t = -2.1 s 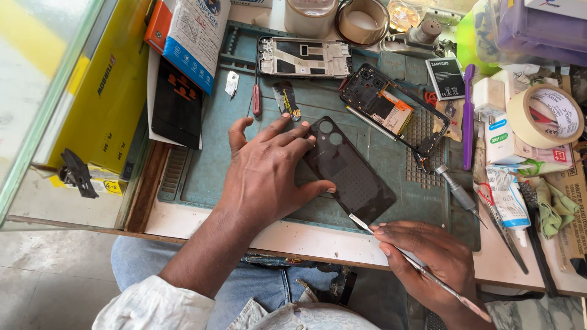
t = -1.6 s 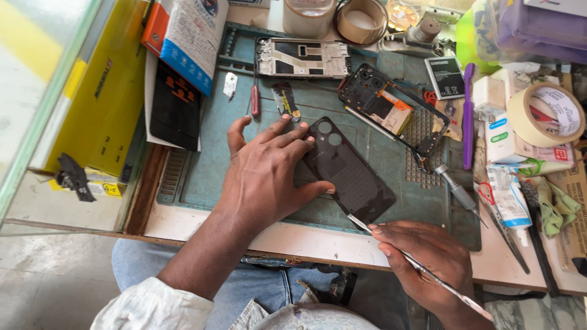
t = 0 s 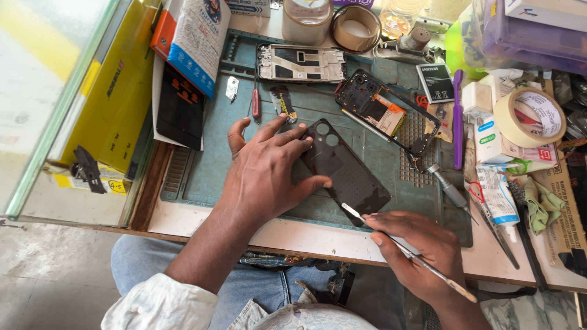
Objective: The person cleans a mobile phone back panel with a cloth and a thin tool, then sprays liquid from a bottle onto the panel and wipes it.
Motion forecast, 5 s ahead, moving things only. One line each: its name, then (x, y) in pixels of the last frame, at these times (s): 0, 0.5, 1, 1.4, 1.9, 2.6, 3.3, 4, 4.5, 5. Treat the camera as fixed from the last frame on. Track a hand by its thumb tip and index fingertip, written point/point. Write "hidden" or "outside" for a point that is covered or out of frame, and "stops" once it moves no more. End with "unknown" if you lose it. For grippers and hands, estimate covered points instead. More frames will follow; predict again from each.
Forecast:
black phone back panel: (344, 171) (345, 173) (340, 171) (336, 172) stops
thin metal scraper tool: (409, 252) (400, 251) (399, 243) (406, 244) (409, 238) (408, 239) (408, 236) (404, 235) (407, 239) (404, 241)
left hand: (325, 187)/(305, 146) (321, 184)/(306, 148) (320, 184)/(306, 149) (315, 177)/(294, 160) (310, 176)/(296, 144) (312, 182)/(297, 147) (312, 181)/(296, 147) (313, 180)/(299, 145) (312, 179)/(298, 143) (313, 179)/(299, 140)
right hand: (373, 237)/(371, 219) (365, 227)/(363, 212) (367, 226)/(364, 211) (371, 228)/(367, 217) (375, 228)/(370, 217) (370, 226)/(365, 214) (369, 224)/(363, 212) (370, 225)/(363, 213) (372, 228)/(365, 214) (370, 230)/(365, 218)

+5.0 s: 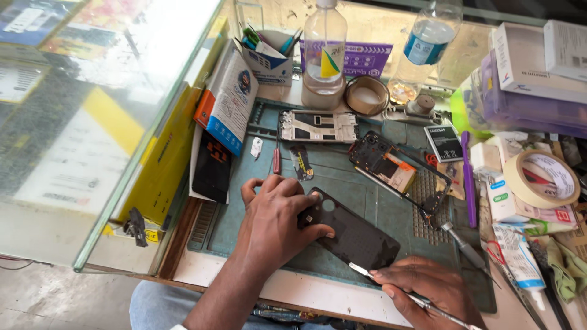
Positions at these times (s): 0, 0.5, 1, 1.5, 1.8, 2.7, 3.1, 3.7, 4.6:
thin metal scraper tool: (423, 302) (422, 303) (427, 304) (430, 306) (428, 303) (411, 296) (415, 302) (415, 296) (410, 295)
right hand: (387, 288)/(381, 275) (388, 289)/(384, 278) (390, 289)/(384, 275) (391, 286)/(384, 274) (390, 285)/(383, 272) (379, 284)/(372, 264) (380, 282)/(371, 268) (379, 282)/(371, 269) (375, 279)/(368, 264)

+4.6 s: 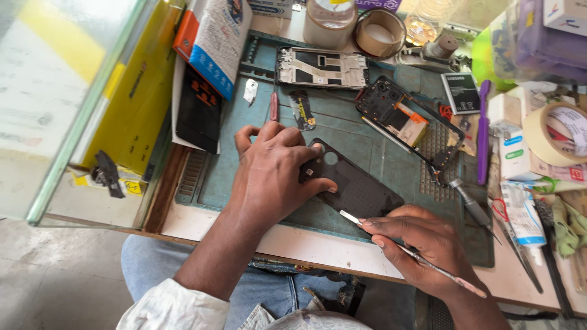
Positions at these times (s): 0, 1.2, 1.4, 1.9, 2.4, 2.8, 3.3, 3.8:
thin metal scraper tool: (413, 254) (410, 250) (414, 251) (404, 248) (405, 244) (410, 245) (404, 241) (403, 242)

